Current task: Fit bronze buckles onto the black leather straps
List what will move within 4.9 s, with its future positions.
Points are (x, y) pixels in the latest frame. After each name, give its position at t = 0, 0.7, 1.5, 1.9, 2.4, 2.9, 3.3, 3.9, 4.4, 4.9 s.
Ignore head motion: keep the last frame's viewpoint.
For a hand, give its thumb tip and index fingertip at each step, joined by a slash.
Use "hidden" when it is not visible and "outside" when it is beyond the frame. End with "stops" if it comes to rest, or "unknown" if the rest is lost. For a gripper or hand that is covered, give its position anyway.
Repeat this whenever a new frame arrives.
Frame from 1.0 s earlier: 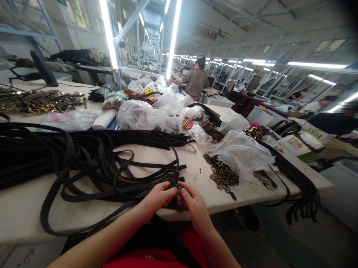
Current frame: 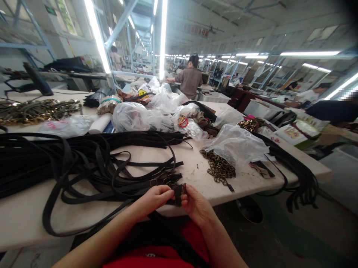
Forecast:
black leather strap: (175, 191) (175, 193) (173, 189) (168, 190) (169, 193) (169, 194) (167, 193) (155, 191) (104, 172) (140, 176)
bronze buckle: (183, 189) (179, 193) (176, 189) (171, 189) (171, 190) (172, 190) (172, 191) (213, 176) (182, 178) (176, 179)
left hand: (175, 191)/(174, 200) (174, 194)/(174, 203) (172, 189)/(173, 190) (168, 188)/(168, 187) (171, 197)/(170, 194) (173, 201)/(174, 190) (172, 198)/(172, 190) (109, 221)/(124, 207) unknown
right hand: (186, 186)/(185, 187) (180, 189)/(180, 190) (173, 188)/(173, 192) (173, 187)/(172, 192) (174, 191)/(174, 195) (173, 194)/(175, 191) (181, 189)/(181, 184) (215, 175)/(218, 174) (190, 177)/(190, 178) (183, 179)/(184, 177)

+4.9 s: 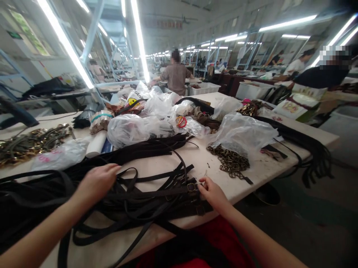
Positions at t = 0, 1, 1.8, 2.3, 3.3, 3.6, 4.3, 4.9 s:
black leather strap: (163, 176) (163, 176) (163, 176) (163, 176) (191, 170) (192, 171) (185, 164) (179, 161)
curved black leather strap: (181, 159) (179, 163) (182, 153) (171, 158) (190, 153) stops
black leather strap: hidden hidden (148, 155) (161, 154) (186, 165) (186, 165) hidden hidden
right hand: (200, 186)/(200, 183) (191, 163)/(183, 165) (190, 157)/(187, 156) (180, 167)/(179, 169) (226, 169)/(227, 168) (226, 167)/(226, 167) (190, 164)/(188, 168) (193, 161)/(191, 159)

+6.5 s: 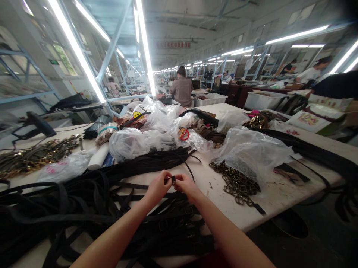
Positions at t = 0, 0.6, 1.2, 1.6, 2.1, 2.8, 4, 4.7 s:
black leather strap: (169, 179) (172, 180) (181, 183) (171, 184) (183, 183) (183, 183) hidden hidden
bronze buckle: (174, 180) (175, 180) (178, 182) (180, 183) (182, 184) hidden hidden hidden
black leather strap: hidden hidden hidden (174, 170) (186, 173) (194, 185) (187, 176) (192, 185)
left hand: (171, 180)/(171, 177) (172, 181)/(172, 179) (175, 182)/(175, 177) (165, 176)/(169, 175) (184, 174)/(182, 173) (193, 186)/(193, 188) (190, 180)/(187, 185) (193, 187)/(195, 182)
right hand: (173, 181)/(175, 179) (175, 179)/(175, 176) (188, 179)/(186, 176) (192, 183)/(190, 179) (217, 193)/(213, 191) (225, 184)/(222, 185) (195, 183)/(193, 180) (191, 187)/(190, 184)

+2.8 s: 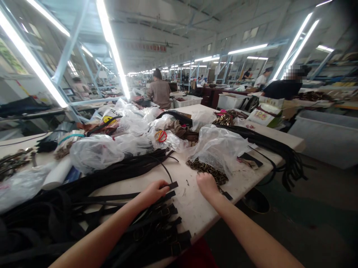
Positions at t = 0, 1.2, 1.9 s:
black leather strap: (171, 186) (161, 179) (166, 187)
left hand: (169, 188)/(169, 189) (162, 182)/(161, 188) (166, 189)/(168, 184)
right hand: (199, 180)/(197, 182) (167, 184)/(167, 181) (163, 189)/(164, 186)

